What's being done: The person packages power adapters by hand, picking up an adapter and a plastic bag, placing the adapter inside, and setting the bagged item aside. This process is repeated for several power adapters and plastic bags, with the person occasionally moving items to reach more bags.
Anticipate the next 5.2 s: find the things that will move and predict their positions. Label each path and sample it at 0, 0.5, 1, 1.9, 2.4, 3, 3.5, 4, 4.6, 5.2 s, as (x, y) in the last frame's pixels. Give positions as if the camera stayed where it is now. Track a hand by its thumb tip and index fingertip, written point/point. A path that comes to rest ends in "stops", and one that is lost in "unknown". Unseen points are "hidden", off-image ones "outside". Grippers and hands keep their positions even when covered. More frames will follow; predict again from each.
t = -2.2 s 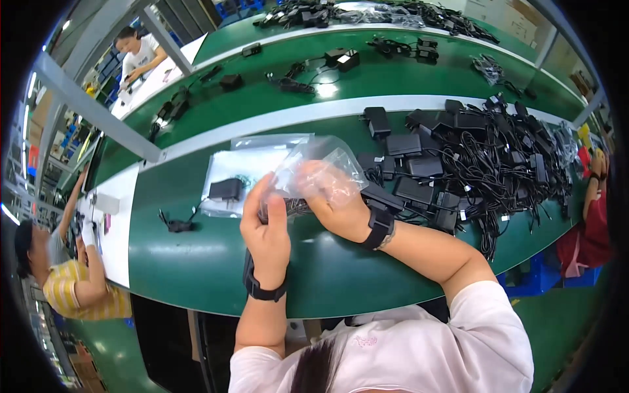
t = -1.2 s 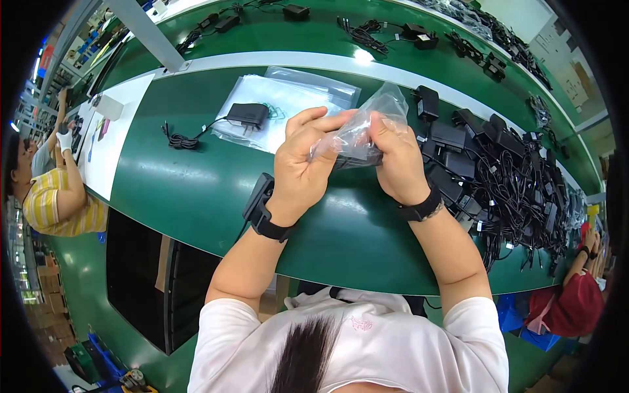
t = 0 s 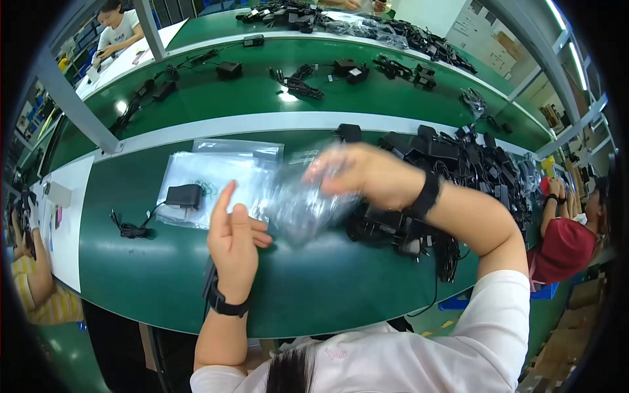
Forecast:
black power adapter: (305, 208) (393, 90) (410, 96) (467, 121) stops
clear plastic bag: (310, 195) (391, 89) (408, 95) (467, 121) stops
black power adapter: (346, 68) (346, 68) (343, 58) (237, 244) (239, 235) (296, 233) (301, 236) (227, 230) (282, 240) (287, 233)
left hand: (244, 208)/(244, 191) (222, 207)/(221, 196) (226, 205)/(225, 193) (242, 205)/(257, 195) (236, 216)/(248, 195) (320, 235)/(303, 215) (328, 244)/(307, 225) (281, 229)/(248, 211) (323, 251)/(301, 227) (320, 244)/(301, 224)
right hand: (328, 176)/(312, 164) (390, 86)/(394, 83) (361, 71)/(366, 74) (329, 253)/(293, 235) (326, 225)/(318, 201) (320, 239)/(313, 202) (322, 246)/(322, 206) (317, 262)/(303, 251) (326, 223)/(308, 231) (328, 236)/(304, 239)

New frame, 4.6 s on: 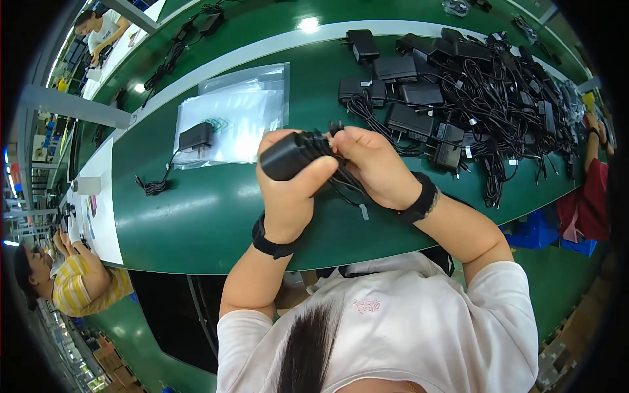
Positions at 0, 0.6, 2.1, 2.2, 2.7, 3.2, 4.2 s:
black power adapter: (290, 156) (295, 149) (366, 91) (367, 92) (364, 90) (365, 93) (309, 144)
clear plastic bag: hidden hidden (235, 126) (237, 127) (230, 129) (276, 134) (286, 124)
left hand: (334, 162)/(307, 138) (332, 155)/(310, 136) (227, 120)/(222, 129) (231, 123)/(221, 133) (214, 115)/(209, 129) (307, 134)/(273, 149) (283, 122)/(287, 126)
right hand: (338, 132)/(320, 143) (342, 145)/(319, 154) (381, 108)/(389, 72) (381, 107)/(388, 72) (381, 103)/(384, 73) (388, 92)/(363, 94) (330, 159)/(312, 125)

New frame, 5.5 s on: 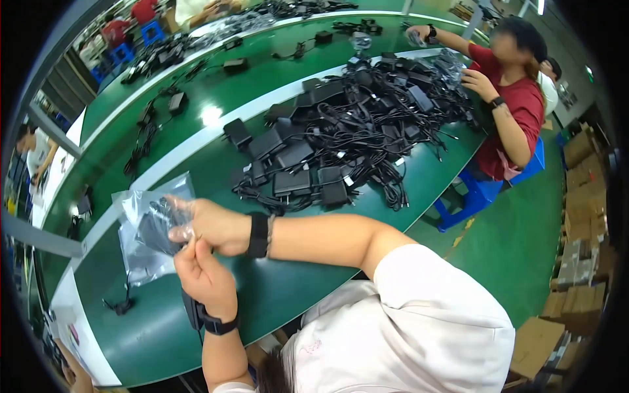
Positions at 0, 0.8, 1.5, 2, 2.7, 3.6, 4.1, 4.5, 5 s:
black power adapter: (160, 226) (183, 217) (175, 234) (168, 253) (165, 248) (173, 240) (196, 234) (199, 231) (210, 220)
clear plastic bag: (152, 218) (197, 214) (185, 233) (181, 246) (168, 236) (175, 217) (186, 206) (191, 224) (196, 209)
left hand: (203, 243)/(200, 239) (168, 226)/(171, 211) (146, 241)/(150, 223) (161, 246)/(166, 231) (145, 246)/(142, 234) (164, 244)/(152, 234) (177, 233)/(172, 228) (173, 247)/(170, 244) (180, 237)/(184, 233)
right hand: (176, 237)/(170, 204) (187, 234)/(180, 209) (181, 239)/(171, 214) (181, 250)/(177, 230) (186, 249)/(166, 206) (176, 213)/(164, 220) (181, 227)/(180, 225) (181, 215)/(177, 226) (194, 206)/(194, 215)

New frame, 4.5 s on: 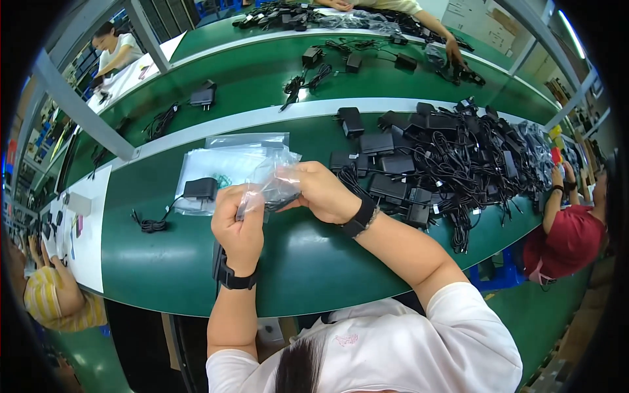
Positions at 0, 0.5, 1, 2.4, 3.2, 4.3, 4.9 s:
black power adapter: (273, 193) (286, 188) (287, 194) (298, 75) (326, 67) stops
clear plastic bag: (271, 183) (282, 171) (281, 177) (296, 72) (326, 67) stops
black power adapter: (313, 56) (313, 56) (313, 56) (313, 56) (298, 43) (271, 236) (187, 328)
black power adapter: (201, 97) (201, 97) (201, 97) (201, 97) (201, 97) (257, 80) (353, 72)
left hand: (256, 196)/(253, 192) (265, 190)/(269, 188) (257, 186)/(266, 186) (235, 193)/(228, 189) (256, 189)/(265, 188) (249, 225)/(271, 206) (156, 304)/(182, 307)
right hand: (277, 170)/(266, 178) (292, 168)/(286, 176) (284, 169)/(281, 177) (285, 88)/(284, 75) (330, 14)/(321, 11) (236, 95)/(234, 83) (367, 31)/(365, 35)

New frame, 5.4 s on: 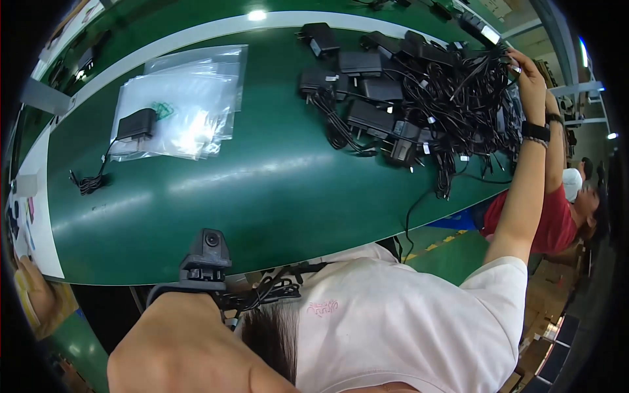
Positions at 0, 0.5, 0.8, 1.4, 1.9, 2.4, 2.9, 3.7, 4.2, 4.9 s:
black power adapter: hidden hidden hidden hidden (166, 173) (324, 16) (297, 78) (318, 110) (315, 117) (267, 120)
left hand: outside outside outside (481, 324)/(463, 348) (135, 127)/(249, 25) outside (323, 73)/(305, 23) (339, 106)/(319, 77) (343, 115)/(320, 83) (339, 115)/(286, 66)
right hand: (514, 64)/(507, 53) (508, 98)/(507, 84) (500, 111)/(503, 89) (510, 183)/(516, 158) (477, 278)/(495, 266) (412, 170)/(392, 63) (402, 66)/(377, 56) (353, 112)/(345, 68) (352, 138)/(344, 69) (339, 112)/(306, 134)

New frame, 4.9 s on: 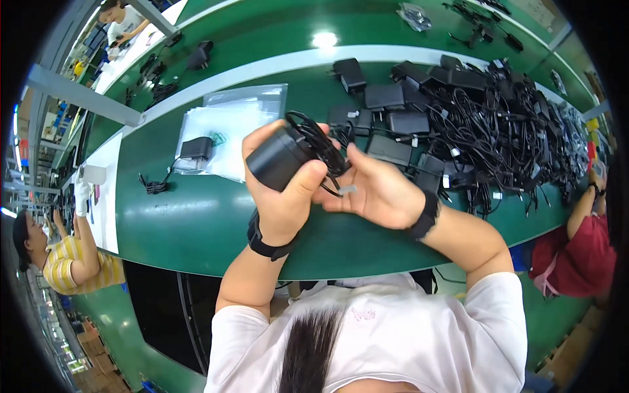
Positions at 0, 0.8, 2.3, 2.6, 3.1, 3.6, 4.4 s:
black power adapter: (280, 159) (332, 164) (339, 173) (332, 156) (325, 153) (317, 155) (308, 165)
left hand: (316, 160)/(278, 120) (346, 179)/(345, 153) (370, 185)/(340, 154) (361, 167)/(335, 142) (353, 157)/(329, 131) (344, 174)/(331, 131) (286, 178)/(304, 133)
right hand: (347, 150)/(318, 170) (367, 128)/(348, 106) (374, 129)/(371, 120) (366, 135)/(349, 124) (349, 177)/(340, 120) (335, 170)/(328, 140) (317, 186)/(312, 155)

